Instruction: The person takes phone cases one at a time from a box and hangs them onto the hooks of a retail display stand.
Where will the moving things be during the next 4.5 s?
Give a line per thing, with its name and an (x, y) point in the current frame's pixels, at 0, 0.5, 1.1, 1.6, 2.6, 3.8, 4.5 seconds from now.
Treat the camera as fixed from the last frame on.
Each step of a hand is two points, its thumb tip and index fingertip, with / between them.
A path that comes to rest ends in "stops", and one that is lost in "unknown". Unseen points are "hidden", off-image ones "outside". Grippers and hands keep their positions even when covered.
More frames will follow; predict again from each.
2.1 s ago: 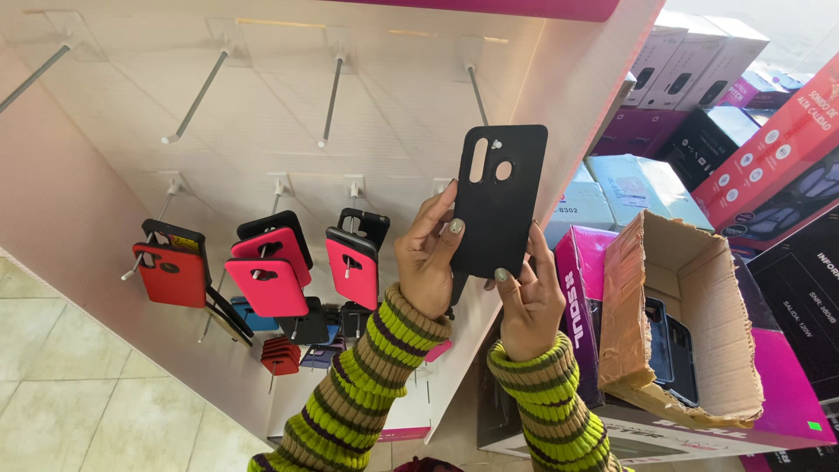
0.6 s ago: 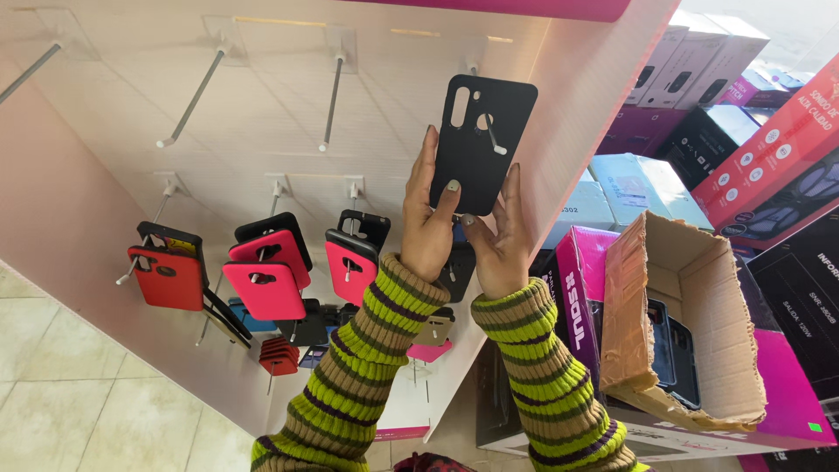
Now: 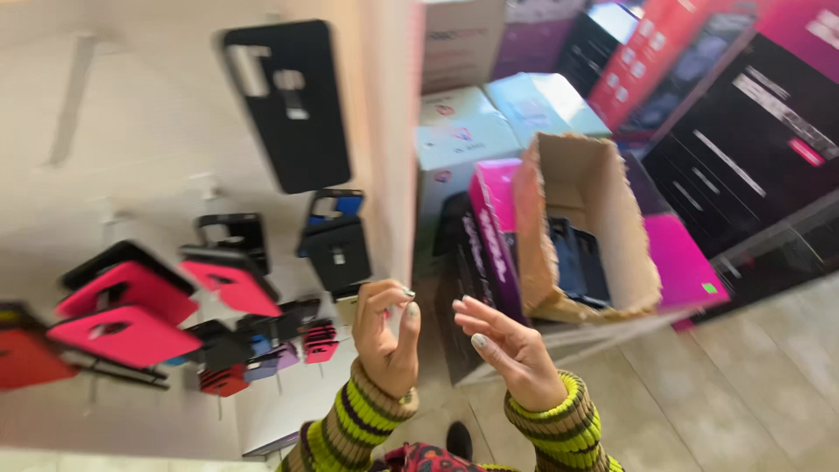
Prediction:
glossy black bumper phone case: hidden hidden hidden (577, 225) (514, 239) (152, 314) (97, 217)
gray phone case with black rim: hidden hidden (588, 252) (601, 236) (547, 241) (282, 269) (248, 228)
left hand: (407, 304)/(410, 301) (566, 309)/(568, 290) (571, 282)/(576, 269) (589, 250)/(589, 237) (553, 243)/(513, 238) (162, 316)/(149, 281) (98, 228)/(73, 191)
right hand: (475, 343)/(467, 300) (606, 315)/(612, 292) (568, 275)/(579, 278) (621, 258)/(624, 239) (535, 280)/(557, 238) (253, 327)/(298, 267) (223, 274)/(268, 223)

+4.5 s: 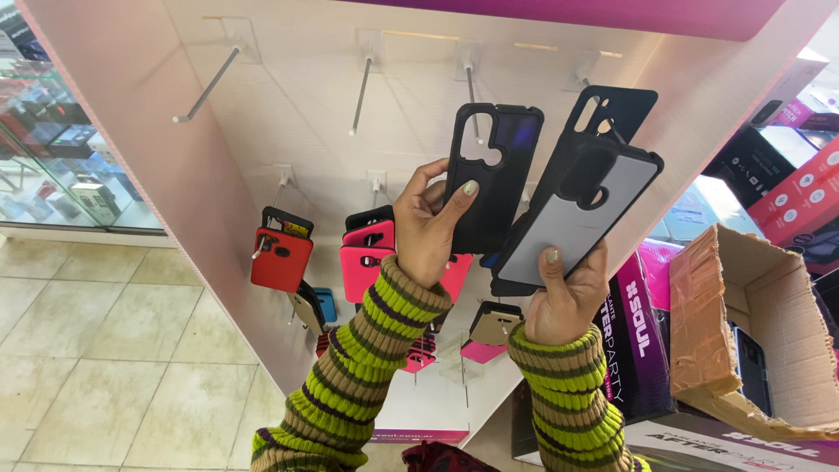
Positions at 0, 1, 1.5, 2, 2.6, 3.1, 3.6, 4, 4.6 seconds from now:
glossy black bumper phone case: (490, 178) (469, 116) (451, 78) stops
gray phone case with black rim: (579, 215) (559, 211) (520, 198) (480, 163) (475, 143) (475, 138) (472, 143) (476, 151) (476, 151)
left hand: (472, 186)/(461, 160) (443, 121)/(437, 96) (419, 148)/(417, 123) (436, 174)/(428, 141) (437, 148)/(432, 125) (427, 141)/(439, 109) (412, 152)/(427, 119) (438, 268)/(433, 235) (645, 389)/(641, 382)
right hand: (549, 241)/(588, 216) (533, 235)/(571, 209) (493, 228)/(543, 191) (463, 192)/(502, 149) (476, 168)/(509, 137) (472, 160)/(492, 126) (483, 173)/(508, 138) (542, 281)/(571, 238) outside/(828, 461)

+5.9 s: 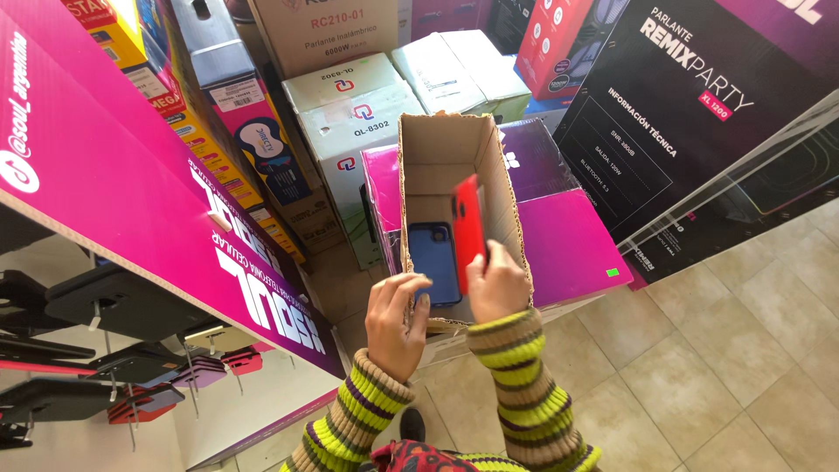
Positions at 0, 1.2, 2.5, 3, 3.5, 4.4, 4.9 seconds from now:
red phone case: (468, 233) (430, 246) outside outside outside outside outside
plain light gray phone case: hidden (324, 256) outside outside outside outside outside
left hand: (424, 296)/(431, 283) (297, 305)/(299, 273) outside outside outside outside outside
right hand: (481, 260)/(489, 245) (434, 291)/(435, 261) outside outside outside outside outside

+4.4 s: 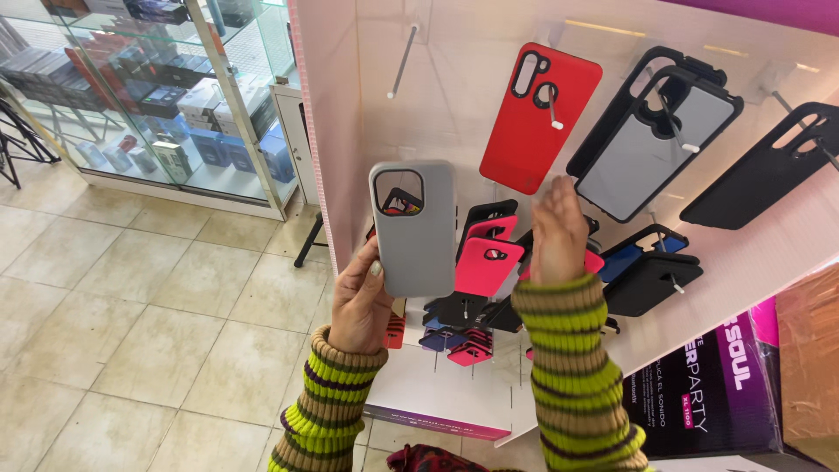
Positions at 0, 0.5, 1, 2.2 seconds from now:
plain light gray phone case: (413, 229) (421, 186) (406, 130) (413, 104)
left hand: (377, 265)/(381, 233) (374, 227)/(377, 195) (372, 199)/(357, 159) (472, 303)/(477, 300)
right hand: (536, 207)/(569, 178) (441, 247)/(442, 223) (423, 179)/(422, 162) (535, 307)/(518, 278)

